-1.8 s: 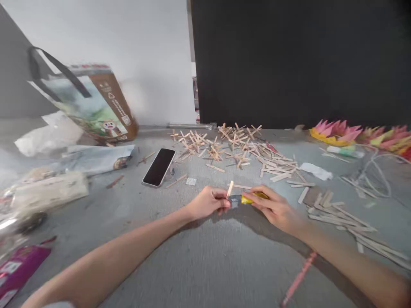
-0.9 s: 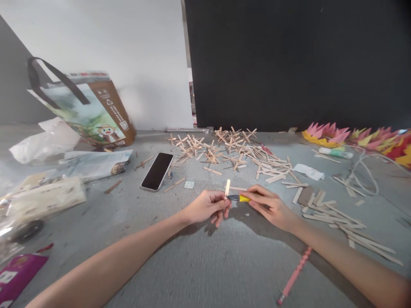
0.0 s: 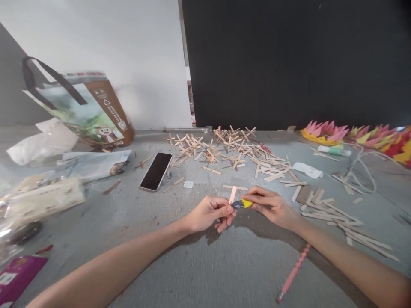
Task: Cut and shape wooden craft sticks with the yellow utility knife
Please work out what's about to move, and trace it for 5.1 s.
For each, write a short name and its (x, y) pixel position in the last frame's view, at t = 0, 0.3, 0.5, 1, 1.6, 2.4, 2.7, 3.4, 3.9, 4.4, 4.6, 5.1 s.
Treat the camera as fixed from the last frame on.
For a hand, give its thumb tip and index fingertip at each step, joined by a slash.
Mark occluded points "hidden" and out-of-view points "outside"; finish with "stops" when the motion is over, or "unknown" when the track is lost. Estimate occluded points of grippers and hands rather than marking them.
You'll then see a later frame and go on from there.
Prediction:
yellow utility knife: (247, 203) (247, 203) (252, 189) (248, 198) (246, 203) (246, 206) (245, 206) (246, 207) (246, 207) (243, 207) (244, 207) (248, 203)
wooden craft stick: (232, 198) (232, 198) (230, 200) (226, 192) (227, 194) (226, 197) stops
left hand: (235, 208)/(232, 219) (234, 208)/(232, 220) (235, 211)/(230, 225) (231, 199)/(230, 209) (235, 205)/(231, 189) (237, 210)/(232, 189) (236, 210)/(232, 189) (237, 211)/(233, 189) (237, 211)/(233, 190) (235, 209)/(233, 194) (235, 209)/(231, 196) (235, 208)/(229, 191)
right hand: (253, 206)/(240, 199) (253, 206)/(240, 199) (256, 194)/(246, 187) (254, 202)/(243, 193) (254, 208)/(242, 198) (253, 209)/(240, 201) (253, 209)/(240, 201) (254, 209)/(240, 201) (253, 210)/(240, 202) (250, 210)/(238, 202) (251, 210)/(238, 202) (256, 205)/(243, 199)

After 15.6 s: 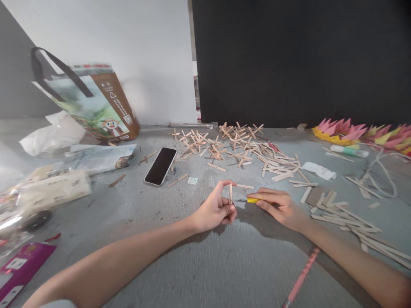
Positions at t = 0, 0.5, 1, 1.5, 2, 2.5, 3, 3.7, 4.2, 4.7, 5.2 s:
yellow utility knife: (252, 200) (252, 200) (252, 201) (250, 202) (251, 201) (250, 200) (251, 203) (250, 201) (260, 187) (253, 200) (252, 198)
left hand: (239, 205)/(236, 189) (239, 205)/(236, 189) (240, 204)/(237, 189) (239, 207)/(239, 189) (239, 206)/(238, 189) (240, 209)/(238, 189) (240, 204)/(234, 185) (241, 204)/(234, 183) (240, 202)/(233, 184) (239, 199)/(229, 199) (238, 200)/(229, 201)
right hand: (258, 202)/(247, 199) (258, 202)/(246, 199) (258, 202)/(246, 198) (256, 206)/(244, 199) (255, 203)/(245, 199) (254, 200)/(253, 211) (258, 208)/(246, 199) (258, 204)/(246, 195) (269, 193)/(260, 182) (260, 202)/(248, 193) (259, 202)/(248, 192)

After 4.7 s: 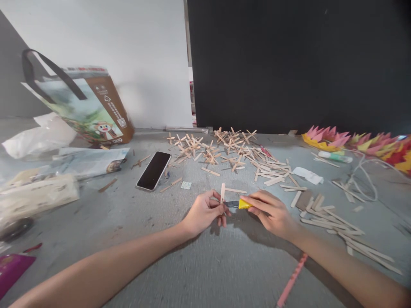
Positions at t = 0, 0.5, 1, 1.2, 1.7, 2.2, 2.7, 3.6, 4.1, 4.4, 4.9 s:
left hand: (231, 204)/(221, 204) (231, 205)/(222, 206) (231, 202)/(231, 211) (231, 202)/(231, 213) (231, 205)/(229, 219) (232, 207)/(228, 222) stops

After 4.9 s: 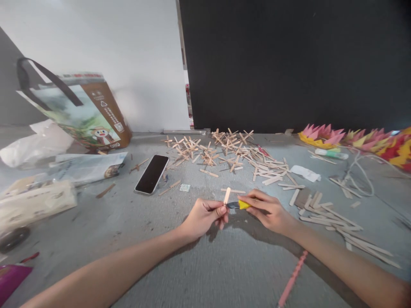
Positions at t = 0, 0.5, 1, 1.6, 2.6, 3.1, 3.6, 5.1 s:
yellow utility knife: (244, 204) (242, 205) (243, 205) (243, 205) (252, 194) (244, 205) stops
left hand: (230, 206)/(226, 224) (230, 209)/(227, 226) (230, 207)/(227, 225) (230, 209)/(226, 227) (229, 204)/(227, 217) (228, 204)/(223, 204) (228, 204)/(225, 197) (215, 200)/(217, 202)
right hand: (249, 209)/(238, 199) (247, 210)/(236, 200) (248, 209)/(236, 199) (247, 210)/(236, 201) (255, 199)/(245, 190) (251, 209)/(240, 199) (251, 210)/(240, 200) (246, 215)/(234, 194)

